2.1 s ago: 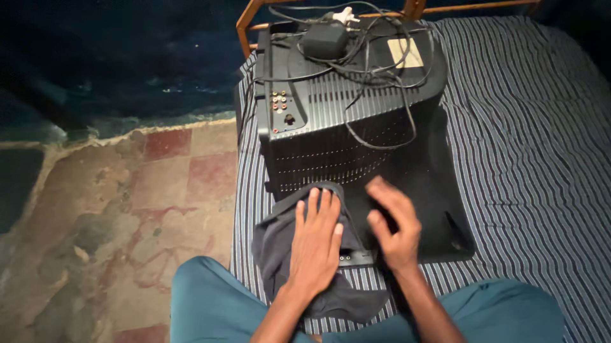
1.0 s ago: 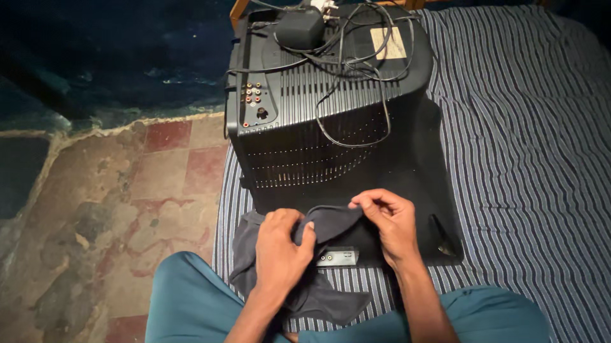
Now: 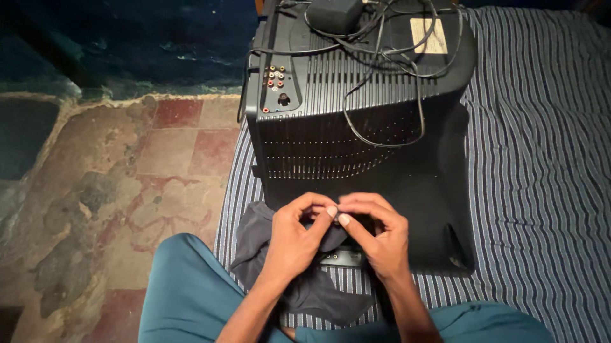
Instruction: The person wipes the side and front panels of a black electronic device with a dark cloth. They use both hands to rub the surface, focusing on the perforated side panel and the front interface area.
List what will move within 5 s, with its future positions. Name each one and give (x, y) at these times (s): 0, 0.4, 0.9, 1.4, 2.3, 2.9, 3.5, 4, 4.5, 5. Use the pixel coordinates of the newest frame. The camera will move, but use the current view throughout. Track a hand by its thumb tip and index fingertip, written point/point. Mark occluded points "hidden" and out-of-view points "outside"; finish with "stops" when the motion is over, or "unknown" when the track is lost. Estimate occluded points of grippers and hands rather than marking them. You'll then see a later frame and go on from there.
dark grey cloth: (305, 276) (304, 267) (306, 255) (304, 243) (304, 237) (305, 238) (307, 241) (301, 241) (301, 244) (304, 246)
left hand: (332, 209)/(334, 207) (327, 203)/(323, 201) (327, 190)/(328, 190) (327, 178)/(329, 165) (328, 179)/(330, 165) (326, 180)/(328, 167) (326, 181)/(329, 168) (322, 182)/(326, 169) (325, 183)/(328, 173) (327, 183)/(329, 174)
right hand: (343, 220)/(343, 205) (333, 211)/(333, 199) (343, 205)/(338, 199) (352, 168)/(357, 163) (350, 161)/(357, 159) (352, 161)/(357, 158) (358, 164)/(364, 164) (357, 162)/(359, 162) (351, 163)/(356, 160) (364, 166)/(367, 164)

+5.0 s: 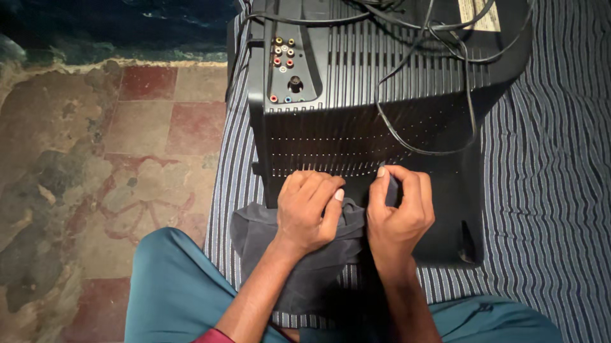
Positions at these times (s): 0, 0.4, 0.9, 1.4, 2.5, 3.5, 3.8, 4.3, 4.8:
dark grey cloth: (310, 267) (311, 264) (309, 265) (307, 264) (298, 275) (288, 291) (277, 292) (276, 297) (309, 302)
left hand: (338, 191)/(341, 181) (337, 190)/(340, 182) (330, 189)/(336, 180) (330, 191)/(338, 180) (294, 202)/(259, 179) (292, 203)/(264, 173) (289, 202)/(261, 173) (289, 205)/(259, 176) (327, 244)/(328, 212)
right hand: (382, 171)/(387, 170) (375, 168)/(380, 168) (385, 160)/(389, 160) (360, 173)/(364, 168) (327, 185)/(328, 183) (298, 183)/(302, 180) (298, 172)/(301, 168) (321, 181)/(327, 175) (346, 226)/(339, 221)

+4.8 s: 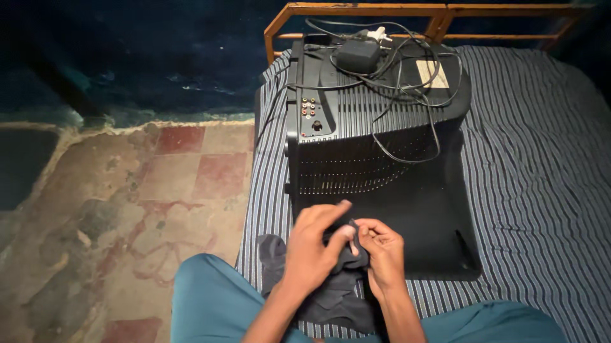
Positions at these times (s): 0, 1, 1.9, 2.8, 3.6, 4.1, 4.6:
dark grey cloth: (334, 284) (353, 281) (371, 265) (363, 281) (371, 283) (379, 277) (372, 264)
left hand: (346, 231)/(345, 207) (361, 219)/(397, 188) (368, 223)/(392, 188) (386, 226)/(407, 195) (416, 225)/(429, 190) (382, 245)/(401, 224) (381, 217)/(382, 182)
right hand: (359, 227)/(353, 224) (427, 198)/(437, 196) (439, 187)/(437, 178) (430, 228)/(428, 218) (431, 229)/(432, 222) (413, 200)/(414, 196) (434, 185)/(432, 181)

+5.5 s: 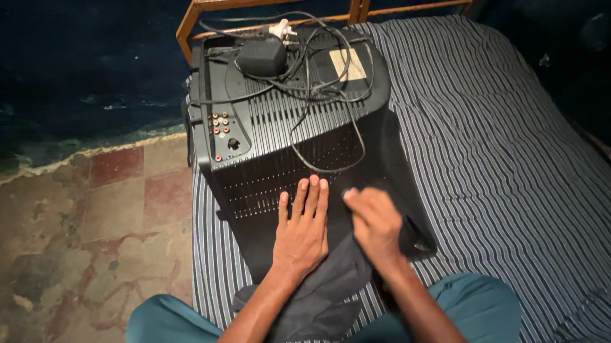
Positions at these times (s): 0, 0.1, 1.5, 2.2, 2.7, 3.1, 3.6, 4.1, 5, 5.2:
dark grey cloth: (327, 286) (323, 306) (334, 294) (342, 292) (349, 295) (361, 288) (395, 268) (388, 274) (357, 283) (354, 288)
left hand: (323, 221)/(321, 184) (322, 221)/(320, 184) (354, 230)/(369, 190) (355, 226)/(368, 189) (354, 227)/(366, 190) (383, 237)/(394, 222) (430, 233)/(427, 231) (440, 230)/(442, 224) (383, 223)/(405, 193) (380, 225)/(404, 194)
right hand: (355, 201)/(350, 194) (344, 229)/(337, 220) (428, 244)/(433, 241) (438, 257)/(441, 248) (426, 254)/(438, 252) (462, 243)/(467, 237) (490, 249)/(496, 240) (478, 247)/(490, 239) (423, 249)/(426, 236) (417, 240)/(420, 232)

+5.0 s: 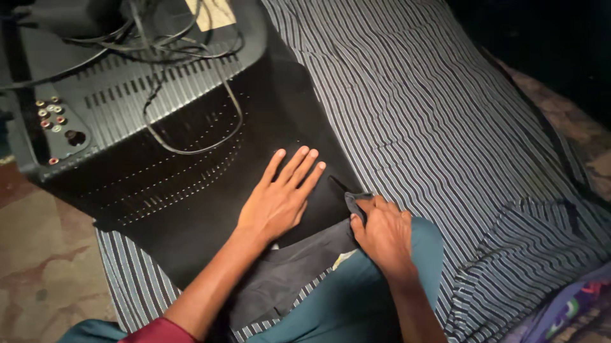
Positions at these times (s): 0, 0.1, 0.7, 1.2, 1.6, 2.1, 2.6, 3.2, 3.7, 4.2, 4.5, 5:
dark grey cloth: (291, 267) (288, 273) (290, 274) (293, 274) (316, 243) (310, 258) (301, 248) (296, 217) (282, 255) (270, 250) (259, 248) (247, 247)
left hand: (304, 199)/(321, 163) (303, 202)/(321, 163) (306, 202)/(320, 164) (307, 202)/(319, 165) (304, 205)/(315, 167) (306, 205)/(318, 166) (302, 205)/(302, 166) (258, 241)/(262, 202) (258, 243)/(260, 205) (203, 249)/(168, 217) (204, 250)/(171, 219) (205, 251)/(172, 221)
right hand: (355, 217)/(358, 202) (347, 209)/(351, 199) (333, 193)/(335, 186) (337, 194)/(340, 191) (365, 180)/(368, 162) (348, 191)/(354, 175) (304, 234)/(313, 194) (310, 122)/(303, 103) (264, 191)/(276, 146) (237, 234)/(238, 185) (231, 225)/(238, 176) (199, 236)/(211, 186)

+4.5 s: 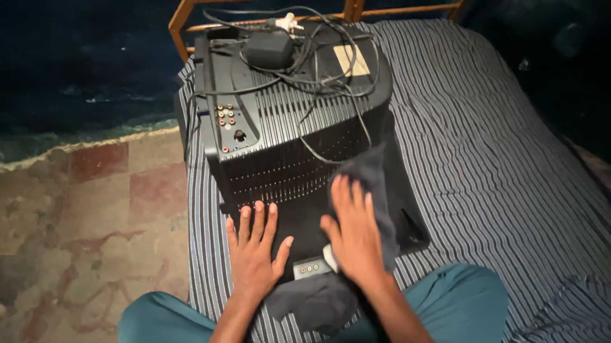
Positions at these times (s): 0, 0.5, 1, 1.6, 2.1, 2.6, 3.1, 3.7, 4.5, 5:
dark grey cloth: (346, 246) (337, 242) (325, 237) (318, 250) (310, 235) (301, 219) (295, 211) (317, 241) (322, 200) (335, 219)
left hand: (289, 241)/(272, 208) (290, 241)/(274, 210) (290, 242)/(275, 209) (284, 245)/(277, 210) (291, 245)/(277, 211) (292, 244)/(279, 211) (291, 245)/(281, 214) (240, 168)/(201, 135) (230, 171)/(199, 136) (235, 172)/(204, 138)
right hand: (323, 222)/(339, 182) (297, 226)/(316, 187) (286, 226)/(299, 184) (273, 239)/(283, 199) (254, 216)/(260, 177) (249, 206)/(258, 170) (236, 181)/(246, 141) (267, 241)/(274, 206) (298, 170)/(313, 135) (301, 198)/(313, 169)

